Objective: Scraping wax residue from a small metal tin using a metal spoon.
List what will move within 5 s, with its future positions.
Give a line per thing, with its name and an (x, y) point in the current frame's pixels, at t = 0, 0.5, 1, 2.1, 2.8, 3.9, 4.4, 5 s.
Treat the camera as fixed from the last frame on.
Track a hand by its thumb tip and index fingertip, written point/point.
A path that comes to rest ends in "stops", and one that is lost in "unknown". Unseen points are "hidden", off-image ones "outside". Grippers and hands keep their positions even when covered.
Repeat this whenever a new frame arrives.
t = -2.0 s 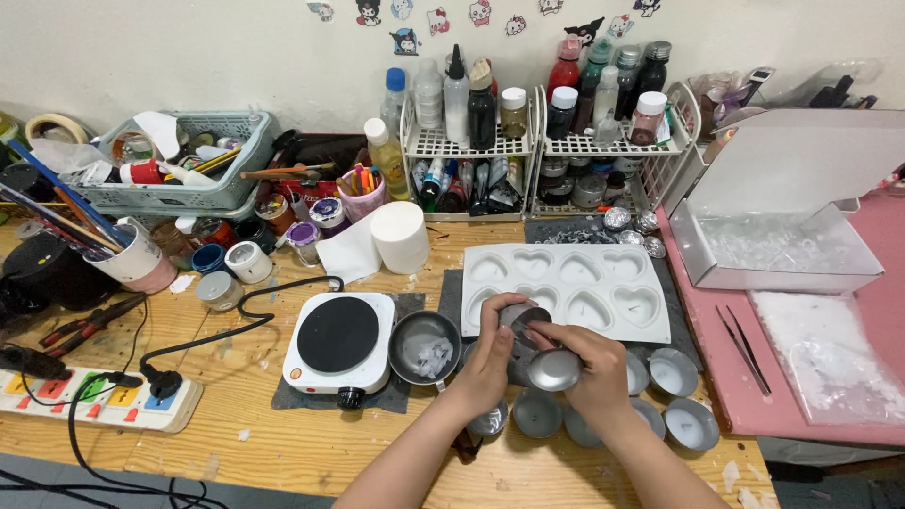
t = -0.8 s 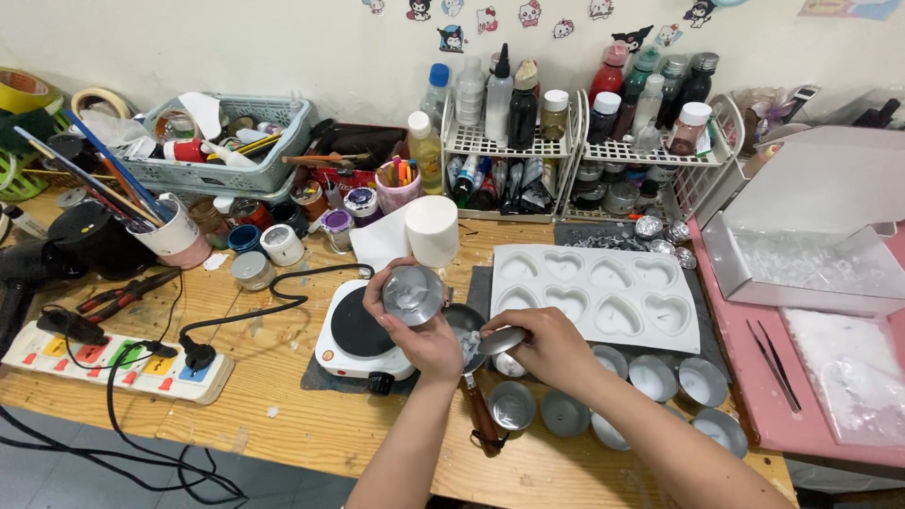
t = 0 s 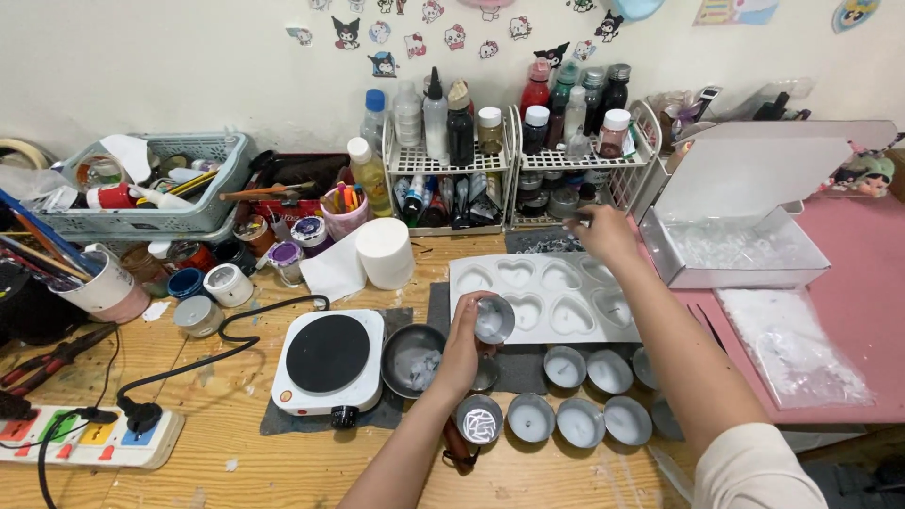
small round metal tin: (492, 320) (490, 316) (490, 323) (483, 343) (481, 341) (483, 333) (478, 339) (473, 336)
metal spoon: (587, 215) (617, 311) (554, 346) (558, 338) (552, 337) (563, 340) (550, 332) (538, 335)
left hand: (468, 302)/(495, 301) (463, 295)/(494, 292) (465, 295)/(494, 312) (473, 315)/(492, 335) (469, 313)/(489, 332) (489, 321)/(495, 318) (471, 325)/(486, 331) (464, 323)/(481, 326)
right hand: (563, 228)/(574, 221) (630, 283)/(590, 291) (530, 346)/(522, 326) (538, 338)/(527, 337) (532, 331)/(520, 337) (553, 339)/(535, 330) (538, 328)/(529, 335) (533, 326)/(523, 333)

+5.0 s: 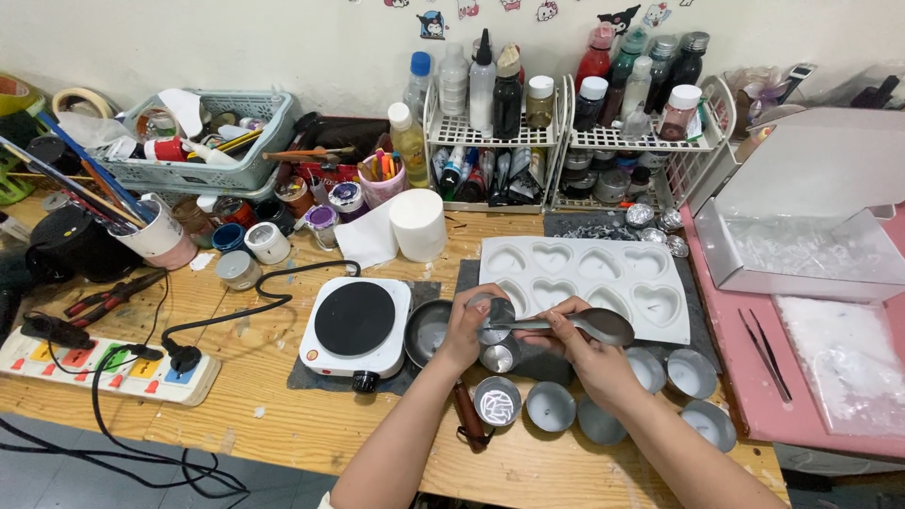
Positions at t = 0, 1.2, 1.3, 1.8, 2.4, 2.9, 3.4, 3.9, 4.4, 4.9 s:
small round metal tin: (493, 320) (495, 307) (497, 308) (500, 300) (492, 308) stops
metal spoon: (561, 325) (561, 333) (560, 346) (570, 332) (563, 328) (567, 324) (570, 322) (566, 323) (569, 332) (574, 331)
left hand: (484, 305)/(503, 310) (478, 296)/(502, 298) (478, 295)/(505, 297) (481, 292)/(501, 277) (469, 277)/(499, 290) (470, 274)/(501, 282) (455, 275)/(489, 280) (470, 280)/(498, 293) (477, 276)/(504, 297) (472, 277)/(499, 286)
right hand: (556, 316)/(545, 321) (556, 325)/(545, 328) (552, 337)/(542, 333) (563, 327)/(555, 321) (556, 318)/(545, 324) (563, 315)/(544, 309) (564, 320)/(550, 307) (565, 317)/(546, 312) (555, 331)/(538, 320) (564, 333)/(544, 316)

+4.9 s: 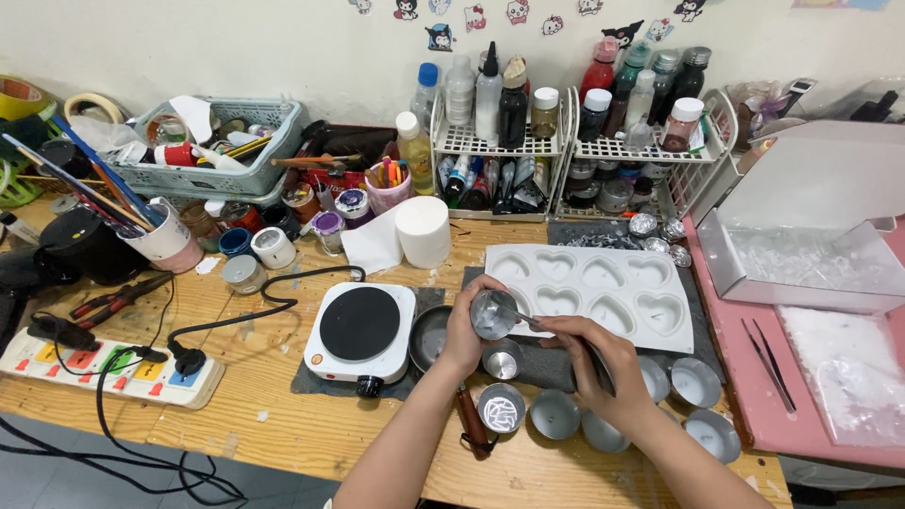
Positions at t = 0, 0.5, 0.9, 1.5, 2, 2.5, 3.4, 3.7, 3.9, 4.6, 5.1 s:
small round metal tin: (493, 314) (491, 316) (494, 315) (498, 338) (501, 357) (502, 349) (496, 325) (494, 324) (497, 330) (497, 344) (503, 319)
metal spoon: (574, 339) (565, 344) (572, 340) (582, 337) (582, 341) (583, 334) (576, 332) (574, 332) (573, 332) (575, 334) (562, 378)
left hand: (474, 285)/(501, 294) (475, 284)/(500, 298) (475, 286)/(502, 297) (497, 301)/(515, 326) (504, 322)/(522, 340) (503, 312)/(524, 330) (476, 291)/(509, 311) (475, 293)/(507, 310) (482, 294)/(511, 320) (493, 309)/(518, 326) (481, 293)/(515, 307)
right hand: (565, 342)/(544, 324) (555, 343)/(534, 331) (566, 341)/(548, 322) (566, 337)/(549, 331) (567, 345)/(545, 339) (567, 337)/(547, 333) (565, 330)/(545, 320) (561, 329)/(543, 323) (562, 328)/(543, 324) (559, 330)/(539, 330) (555, 377)/(538, 349)

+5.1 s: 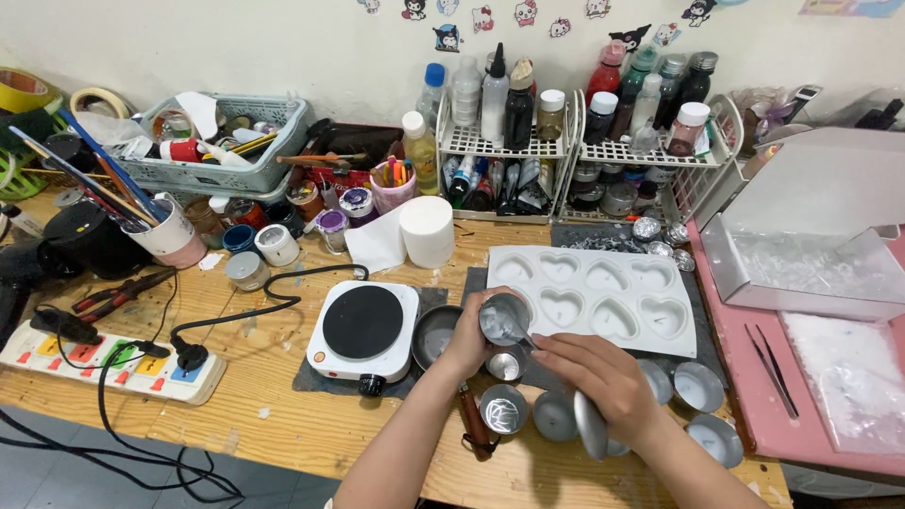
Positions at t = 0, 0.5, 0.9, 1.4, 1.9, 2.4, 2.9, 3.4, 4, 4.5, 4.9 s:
small round metal tin: (505, 318) (505, 318) (504, 317) (503, 318) (506, 321) (506, 341) (509, 341) (519, 325) (502, 324) stops
metal spoon: (566, 379) (564, 357) (569, 359) (560, 361) (566, 357) (584, 358) (577, 377) (589, 351) (588, 343) (582, 342) (581, 363)
left hand: (484, 292)/(517, 306) (484, 293)/(517, 306) (482, 292)/(517, 307) (484, 294)/(516, 305) (485, 292)/(519, 311) (499, 302)/(525, 333) (503, 307)/(524, 333) (503, 298)/(526, 307) (474, 289)/(517, 305) (488, 292)/(516, 315) (488, 288)/(518, 307)
right hand: (558, 378)/(542, 349) (552, 347)/(540, 335) (559, 349)/(549, 337) (547, 350)/(537, 340) (557, 350)/(544, 342) (560, 353)/(547, 350) (559, 386)/(541, 358) (570, 347)/(557, 336) (573, 343)/(558, 332) (566, 341)/(546, 335) (570, 349)/(557, 340)

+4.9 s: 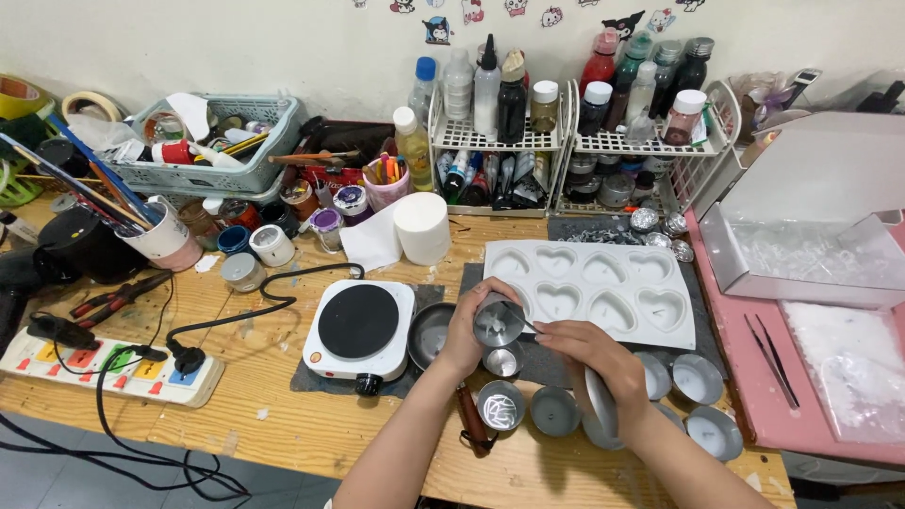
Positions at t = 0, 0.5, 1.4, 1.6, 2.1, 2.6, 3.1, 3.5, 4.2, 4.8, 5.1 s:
small round metal tin: (498, 321) (499, 325) (505, 348) (502, 337) (508, 312) (498, 325) (498, 324) (497, 320) (501, 300) stops
metal spoon: (574, 358) (569, 348) (569, 358) (560, 362) (587, 331) (575, 333) (572, 327) (566, 327) (572, 328) stops
left hand: (481, 284)/(513, 303) (486, 288)/(512, 308) (502, 303)/(519, 330) (497, 298)/(518, 322) (487, 287)/(517, 290) (487, 294)/(509, 309) (484, 292)/(507, 306) (482, 290)/(505, 304) (501, 293)/(507, 274) (488, 295)/(511, 281) (487, 297)/(510, 280)
right hand: (563, 345)/(549, 336) (561, 343)/(540, 332) (555, 364)/(537, 352) (559, 373)/(533, 351) (574, 334)/(551, 320) (562, 325)/(540, 327) (563, 314)/(543, 321) (561, 318)/(535, 320) (570, 320)/(542, 311) (567, 325)/(548, 311) (570, 321)/(555, 313)

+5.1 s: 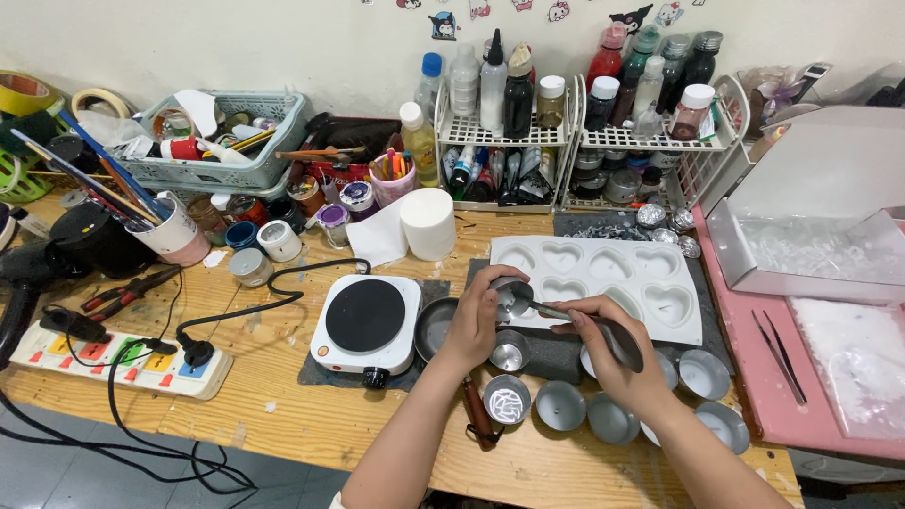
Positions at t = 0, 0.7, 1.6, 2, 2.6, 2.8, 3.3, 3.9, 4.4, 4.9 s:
small round metal tin: (511, 297) (513, 301) (513, 301) (511, 297) (510, 293) (507, 288) (465, 311) (470, 320) (522, 304) (557, 342)
metal spoon: (584, 321) (578, 319) (575, 322) (572, 319) (586, 311) (599, 309) (548, 349) (582, 329) (643, 329) (668, 308)
left hand: (491, 291)/(514, 274) (494, 284)/(514, 283) (493, 284)/(513, 279) (490, 280)/(510, 276) (486, 277)/(509, 273) (486, 272)/(508, 268) (473, 307)/(471, 292) (449, 300)/(480, 291) (504, 281)/(533, 281) (565, 321)/(564, 316)
right hand: (574, 315)/(560, 308) (575, 305)/(558, 311) (570, 309)/(547, 312) (568, 309)/(547, 312) (587, 302)/(572, 299) (604, 300)/(590, 296) (530, 343)/(514, 332) (585, 320)/(564, 311) (670, 306)/(632, 311) (698, 286)/(667, 288)

